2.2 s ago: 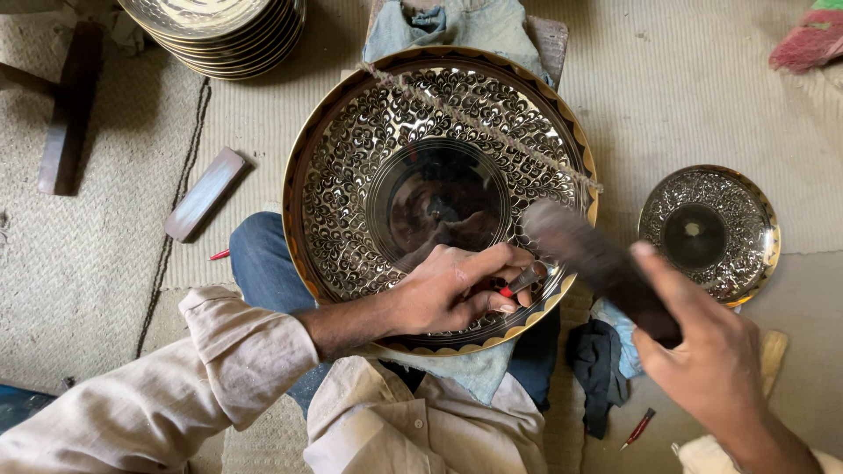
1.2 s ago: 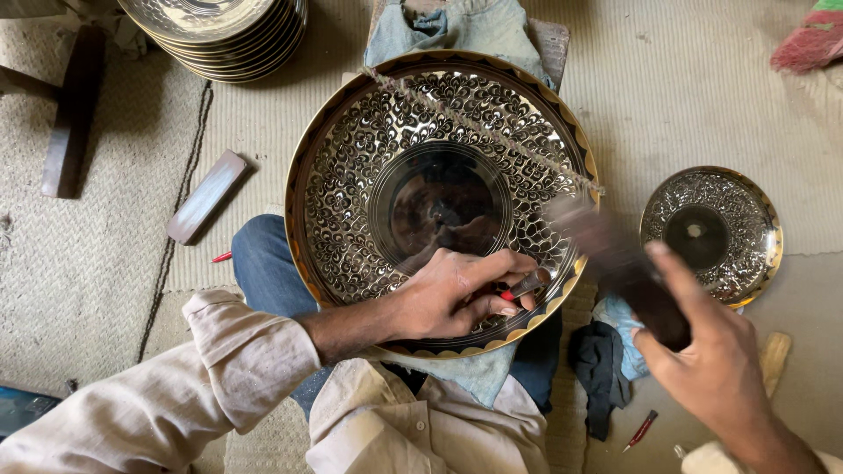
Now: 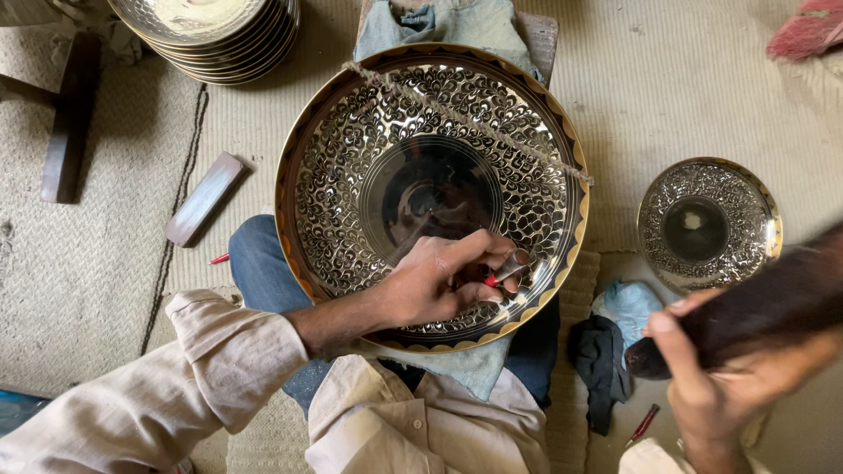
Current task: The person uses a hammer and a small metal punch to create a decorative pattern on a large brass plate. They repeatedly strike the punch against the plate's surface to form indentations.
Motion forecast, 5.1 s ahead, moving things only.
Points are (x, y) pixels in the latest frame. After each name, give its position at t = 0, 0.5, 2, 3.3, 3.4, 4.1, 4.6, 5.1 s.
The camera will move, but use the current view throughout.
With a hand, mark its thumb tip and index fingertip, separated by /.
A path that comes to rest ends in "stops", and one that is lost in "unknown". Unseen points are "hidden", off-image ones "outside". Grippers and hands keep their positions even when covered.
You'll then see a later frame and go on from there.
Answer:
dark wooden mallet: (751, 311) (682, 216) (602, 251) (592, 257) (623, 229) (593, 262) (639, 221) (584, 259)
left hand: (499, 296)/(511, 251) (497, 292)/(510, 245) (494, 288)/(512, 246) (498, 283)/(503, 246) (496, 281)/(508, 240) (493, 278)/(505, 236) (492, 281)/(503, 240) (488, 283)/(503, 243)
right hand: (668, 315)/(817, 294) (623, 299)/(664, 225) (627, 311)/(638, 221) (628, 298)/(642, 216) (623, 302)/(650, 208) (632, 303)/(640, 221) (640, 297)/(652, 219) (624, 307)/(626, 232)

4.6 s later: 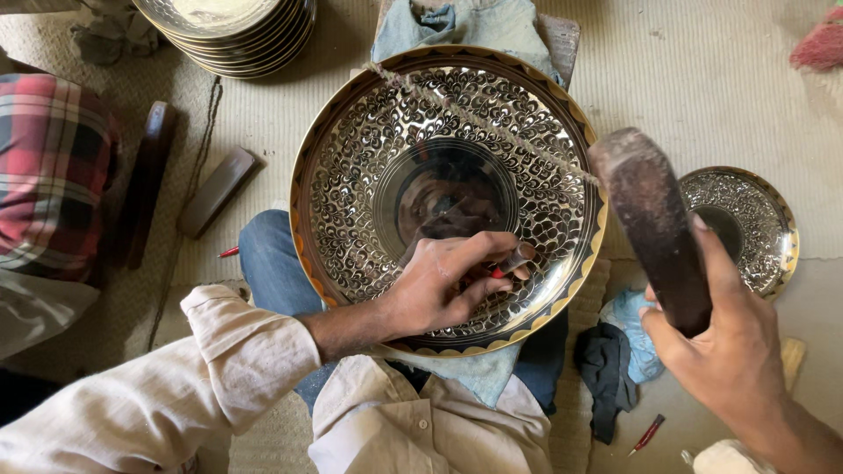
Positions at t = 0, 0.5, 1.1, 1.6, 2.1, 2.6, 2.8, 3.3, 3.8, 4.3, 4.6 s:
dark wooden mallet: (656, 230) (597, 267) (622, 296) (657, 307) (672, 291) (581, 264) (588, 257) (589, 274) (618, 228) (585, 260) (600, 270)
small metal punch with red band: (511, 263) (506, 269) (468, 245) (462, 253) (479, 249) (478, 259) (484, 262) stops
left hand: (502, 285)/(516, 245) (499, 287)/(515, 247) (474, 272)/(473, 226) (462, 278)/(469, 235) (481, 274)/(476, 227) (483, 273)/(490, 229) (484, 280)/(495, 234) (490, 283)/(500, 252) (488, 283)/(499, 239) stops
right hand: (652, 308)/(669, 229) (635, 317)/(642, 241) (551, 339)/(579, 325) (570, 346)/(598, 335) (600, 336)/(644, 311) (609, 304)/(628, 252) (625, 293)/(661, 247) (639, 299)/(592, 240) (625, 304)/(662, 214) (639, 298)/(619, 232) (635, 303)/(648, 222)

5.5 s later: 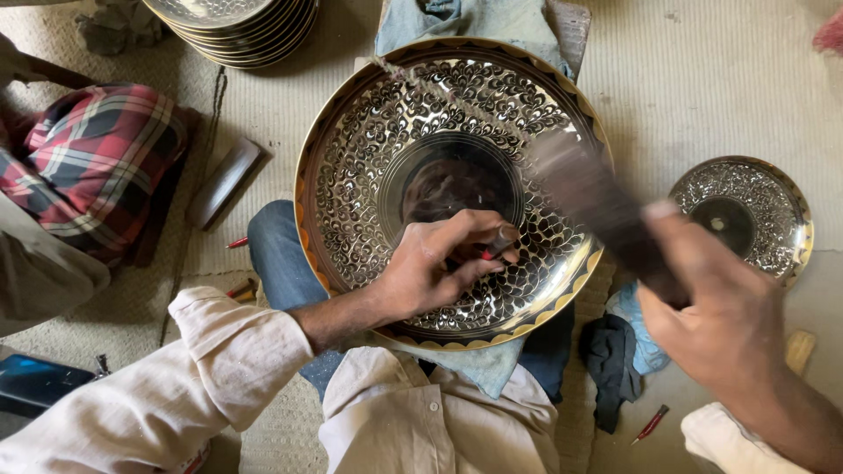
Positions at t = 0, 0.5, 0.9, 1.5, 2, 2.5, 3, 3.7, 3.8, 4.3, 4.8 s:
dark wooden mallet: (611, 219) (616, 226) (611, 220) (630, 213) (597, 253) (641, 223) (598, 245) (608, 255) (643, 285) (675, 393) (656, 433)
small metal punch with red band: (497, 246) (491, 250) (494, 251) (495, 252) (491, 256) (496, 253) (491, 252) (470, 213) (484, 221) (533, 308) (521, 333)
left hand: (492, 266)/(502, 226) (482, 268)/(497, 226) (483, 271)/(498, 229) (479, 269)/(503, 230) (479, 271)/(507, 234) (478, 272)/(506, 233) (477, 265)/(507, 230) (477, 238)/(477, 196) (486, 245)/(495, 201) (504, 327)/(569, 302) (488, 338)/(556, 341)
right hand: (647, 273)/(665, 203) (652, 262)/(686, 218) (615, 282)/(652, 199) (625, 291)/(663, 197) (653, 290)/(613, 220) (634, 295)/(681, 204) (654, 286)/(647, 219) (608, 305)/(652, 235) (592, 319)/(631, 283) (580, 397)/(645, 372) (583, 425)/(651, 429)

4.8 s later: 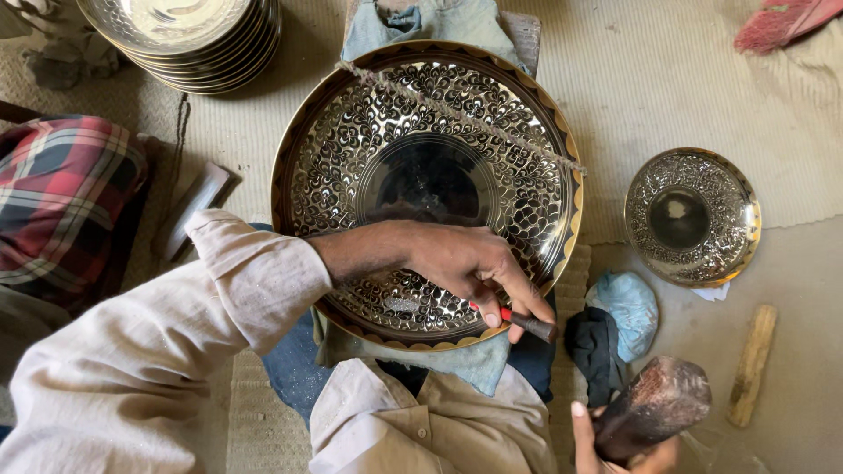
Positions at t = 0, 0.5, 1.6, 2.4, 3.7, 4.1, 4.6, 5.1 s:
dark wooden mallet: (649, 412) (595, 374) (597, 373) (707, 413) (620, 293) (583, 280) (528, 275) (509, 252)
small metal punch with red band: (522, 320) (519, 320) (513, 319) (517, 316) (400, 246) (419, 258) (421, 266) (424, 258)
left hand: (490, 329)/(555, 323) (494, 332)/(556, 326) (489, 327)/(552, 325) (494, 326)/(555, 318) (411, 268)/(397, 223) (418, 281)/(422, 242) (427, 278)/(429, 248) (425, 273)/(433, 242)
right hand: (582, 416)/(644, 410) (593, 400)/(620, 395) (619, 404)/(646, 375) (616, 397)/(637, 402) (547, 336)/(569, 329) (563, 319)/(611, 269) (568, 306)/(550, 258) (558, 295)/(547, 233)

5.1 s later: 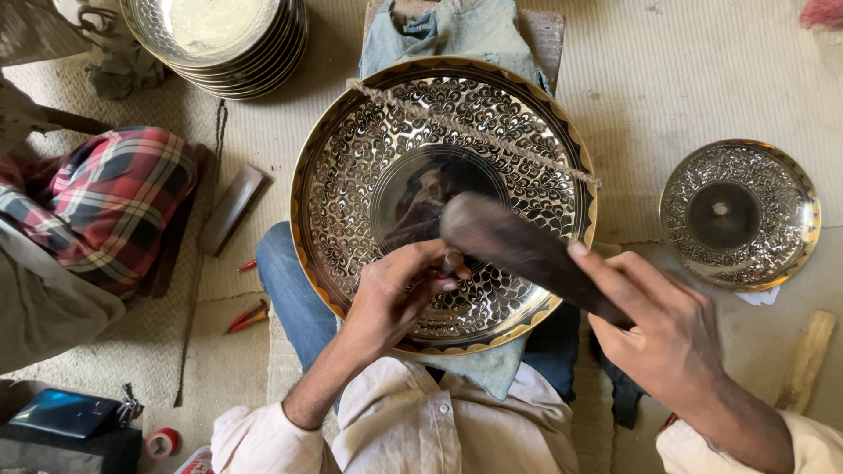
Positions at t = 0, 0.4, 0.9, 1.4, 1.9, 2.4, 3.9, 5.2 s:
dark wooden mallet: (540, 261) (555, 252) (570, 273) (547, 253) (559, 250) (533, 258) (559, 238) (569, 225)
small metal punch with red band: (449, 265) (452, 265) (448, 270) (451, 265) (435, 260) (430, 261) (478, 259) (479, 260)
left hand: (450, 280)/(458, 249) (453, 280)/(457, 253) (453, 283)/(460, 260) (449, 281)/(457, 253) (442, 274)/(443, 248) (440, 274)/(438, 252) (472, 279)/(481, 244) (471, 280)/(484, 246)
right hand: (594, 307)/(582, 244) (597, 303)/(590, 235) (600, 301)/(581, 231) (619, 296)/(563, 232) (610, 293)/(596, 227) (598, 299)/(574, 238) (605, 297)/(579, 230) (602, 283)/(593, 209)

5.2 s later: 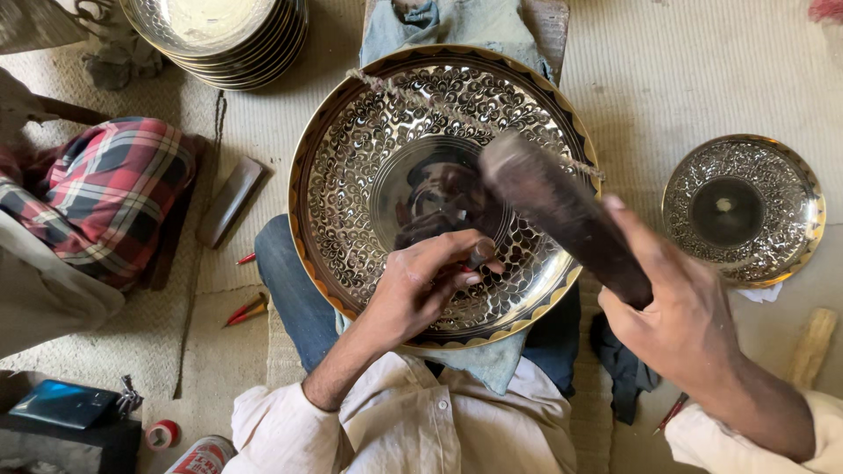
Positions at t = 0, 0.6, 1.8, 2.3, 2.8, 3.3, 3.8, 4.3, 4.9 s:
dark wooden mallet: (572, 220) (580, 259) (601, 204) (583, 260) (543, 218) (582, 257) (541, 216) (573, 191) (602, 252)
small metal punch with red band: (479, 255) (466, 262) (452, 262) (450, 273) (454, 261) (452, 271) (456, 261) (446, 260) (420, 262)
left hand: (471, 276)/(485, 242) (469, 271)/(478, 243) (455, 281)/(453, 255) (458, 279)/(458, 257) (457, 277)/(459, 251) (457, 279)/(463, 257) (459, 279)/(463, 250) (452, 278)/(449, 252) (442, 282)/(418, 247)
right hand: (605, 279)/(597, 204) (611, 285)/(593, 215) (595, 268)/(622, 195) (612, 271)/(554, 211) (598, 273)/(571, 198) (603, 272)/(559, 204) (608, 274)/(557, 200) (599, 262)/(608, 173) (580, 295)/(610, 260)

